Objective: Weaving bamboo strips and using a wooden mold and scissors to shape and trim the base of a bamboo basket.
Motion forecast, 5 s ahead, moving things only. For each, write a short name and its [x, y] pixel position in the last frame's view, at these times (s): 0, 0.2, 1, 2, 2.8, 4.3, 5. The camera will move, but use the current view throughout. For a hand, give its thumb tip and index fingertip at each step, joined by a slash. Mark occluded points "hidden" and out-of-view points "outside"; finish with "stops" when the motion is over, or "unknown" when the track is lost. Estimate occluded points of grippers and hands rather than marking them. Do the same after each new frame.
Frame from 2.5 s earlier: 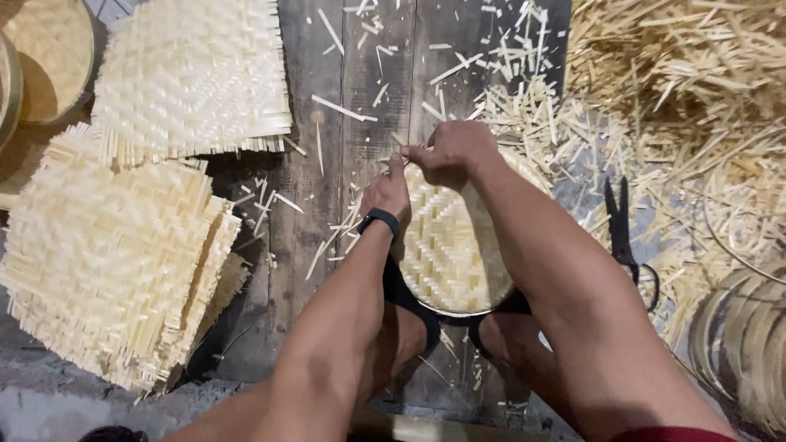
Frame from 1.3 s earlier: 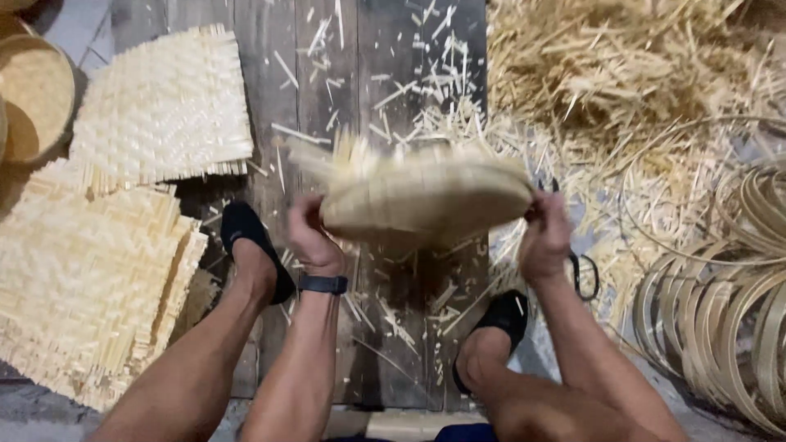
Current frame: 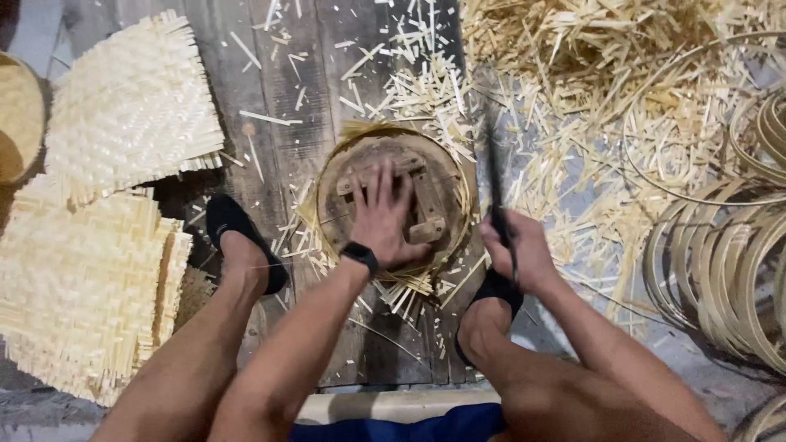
round woven bamboo basket: [395, 203] [391, 202] [384, 209] [402, 215] [405, 208] stops
round wooden mold: [395, 203] [391, 200] [384, 209] [402, 215] [405, 208] stops
large black scissors: [497, 196] [493, 193] [559, 168] [495, 187] [504, 179] [491, 175] [479, 166]
left hand: [431, 254]/[404, 169] [418, 248]/[417, 200] [438, 217]/[399, 170] [443, 242]/[434, 183] [450, 256]/[435, 198] [410, 260]/[435, 227] [458, 225]/[403, 177]
right hand: [487, 221]/[489, 222] [485, 234]/[494, 246] [526, 208]/[511, 231] [504, 209]/[533, 212] [535, 196]/[551, 197] [510, 210]/[532, 195] [487, 198]/[528, 189]

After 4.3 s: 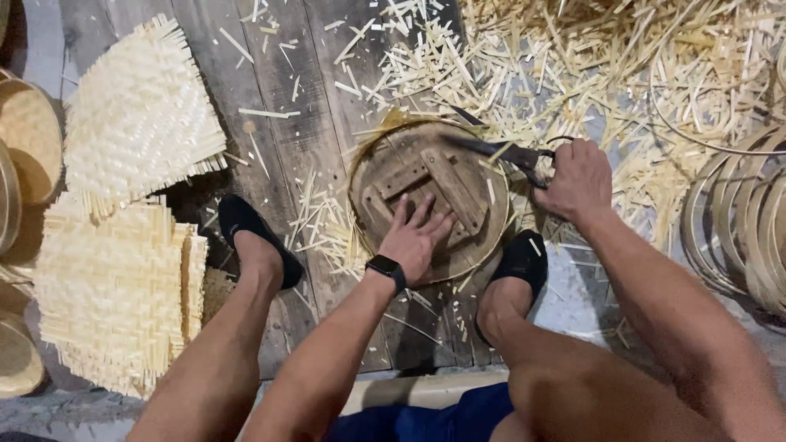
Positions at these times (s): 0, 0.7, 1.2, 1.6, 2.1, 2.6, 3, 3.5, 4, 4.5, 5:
large black scissors: [511, 153] [495, 147] [485, 143] [496, 142] [494, 143] [505, 154] [512, 150] [512, 158] [500, 157] [518, 158] [520, 152]
left hand: [428, 253]/[453, 216] [476, 212]/[413, 167] [467, 235]/[431, 169] [449, 253]/[446, 183] [423, 247]/[456, 205] [482, 222]/[428, 183] [464, 251]/[434, 189] [431, 252]/[440, 204] [426, 251]/[446, 214] [429, 259]/[446, 212] [412, 251]/[443, 224]
right hand: [537, 189]/[562, 171] [509, 179]/[555, 165] [514, 174]/[540, 147] [521, 173]/[555, 153] [518, 175]/[562, 168] [520, 184]/[564, 162] [549, 179]/[565, 156] [553, 182]/[569, 171] [533, 174]/[553, 170] [550, 189]/[577, 184] [561, 184]/[575, 172]

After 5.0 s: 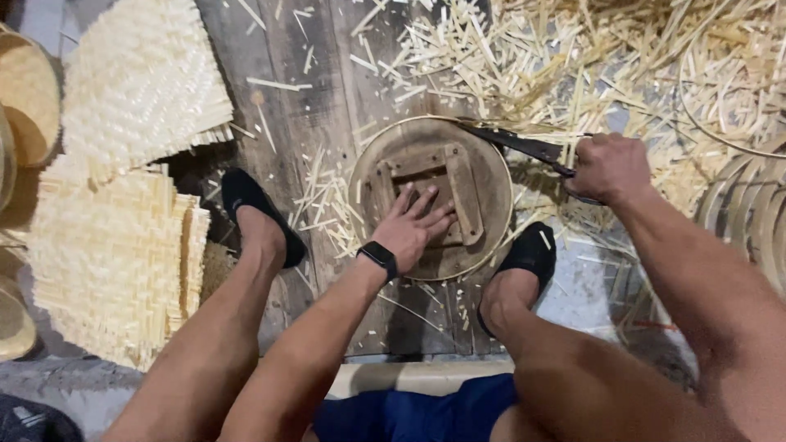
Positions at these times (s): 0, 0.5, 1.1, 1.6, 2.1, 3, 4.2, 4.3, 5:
round woven bamboo basket: [430, 199] [433, 203] [423, 203] [433, 222] [430, 219] [440, 215] [453, 174] [451, 178] [409, 165]
round wooden mold: [430, 199] [433, 204] [423, 204] [437, 224] [436, 223] [437, 218] [450, 176] [447, 183] [548, 221]
large black scissors: [536, 150] [527, 143] [527, 109] [629, 142] stops
left hand: [418, 244]/[451, 219] [409, 251]/[439, 234] [402, 249]/[436, 235] [483, 155]/[483, 141] [487, 151]/[478, 139] [362, 210]/[356, 211] [381, 212]/[366, 204] [379, 201]/[371, 200] [319, 179]/[325, 171]
right hand: [574, 185]/[589, 173] [555, 173]/[574, 159] [560, 143]/[582, 142] [517, 225]/[518, 222] [506, 222]/[514, 225] [503, 240]/[514, 236] [525, 189]/[549, 166] [491, 173]/[507, 148] [635, 203]/[586, 179]

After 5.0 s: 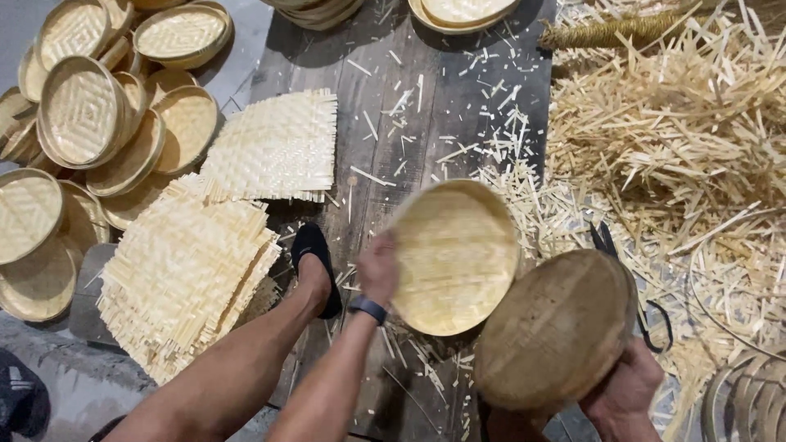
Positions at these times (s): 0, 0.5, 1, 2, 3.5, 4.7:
round woven bamboo basket: [450, 258] [434, 187] [473, 12] [473, 12] hidden hidden
round wooden mold: [555, 329] [567, 355] [544, 338] [477, 308] [448, 265] hidden
square woven bamboo mat: [271, 147] [271, 147] [271, 147] [289, 155] [502, 284] [450, 279]
thin bamboo hoop: [747, 280] [747, 280] [747, 280] [747, 280] [747, 280] outside
left hand: [388, 235]/[390, 234] [371, 210]/[370, 207] [447, 307]/[455, 269] [304, 178]/[310, 179] [475, 341]/[478, 332] [393, 270]/[367, 243]
right hand: [624, 331]/[589, 306] [613, 373]/[617, 352] [593, 344]/[599, 336] [542, 376]/[526, 396] [454, 319]/[459, 283] outside

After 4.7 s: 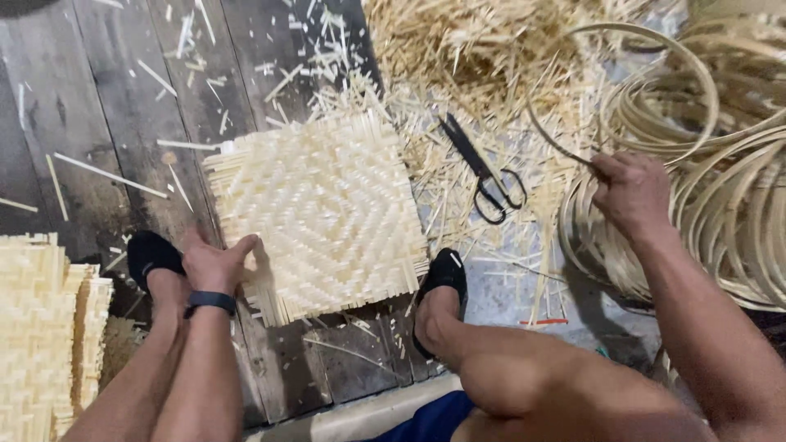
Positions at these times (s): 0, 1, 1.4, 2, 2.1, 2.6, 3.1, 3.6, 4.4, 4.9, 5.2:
square woven bamboo mat: [319, 215] [330, 201] [330, 201] [330, 201] [330, 201] [330, 201] [330, 201] [330, 201] [343, 201] [342, 196] [329, 197]
thin bamboo hoop: [623, 96] [319, 180] [330, 183] [316, 155] [311, 165] [340, 195] [337, 190] [352, 198] [352, 196] [364, 197] [502, 149]
left hand: [250, 239]/[201, 225] [171, 197]/[197, 194] [178, 194]/[193, 208] [206, 213]/[215, 224] [189, 217]/[204, 229] [251, 228]/[244, 216] [259, 229]/[250, 216] [266, 228]/[256, 230] [270, 228]/[248, 214] [232, 191]/[202, 200] [276, 242]/[268, 241]
right hand: [598, 173]/[591, 167] [416, 105]/[401, 78] [412, 110]/[393, 80] [411, 125]/[403, 93] [407, 142]/[399, 112] [403, 169]/[401, 155] [402, 169]/[410, 159] [421, 176]/[425, 179] [420, 184]/[427, 179] [429, 185]/[456, 178] [480, 151]/[481, 163]

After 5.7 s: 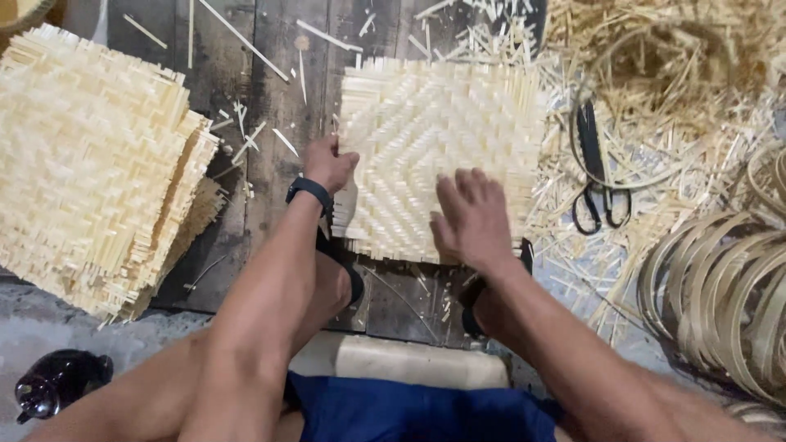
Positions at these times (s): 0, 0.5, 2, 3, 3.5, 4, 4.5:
square woven bamboo mat: [437, 160] [499, 179] [449, 148] [456, 156] [450, 159] stops
thin bamboo hoop: [651, 104] [651, 104] [651, 104] [651, 104] [674, 100] [768, 52] [503, 97]
left hand: [358, 157]/[348, 152] [482, 238]/[482, 234] [376, 146]/[350, 123] [437, 251]/[439, 250] [505, 317]/[497, 320] [613, 261]/[631, 202] [338, 101]/[371, 108]
right hand: [433, 213]/[444, 177] [455, 237]/[464, 234] [443, 202]/[449, 165] [566, 159]/[576, 143] [633, 186]/[627, 178] outside [696, 109]/[687, 83]

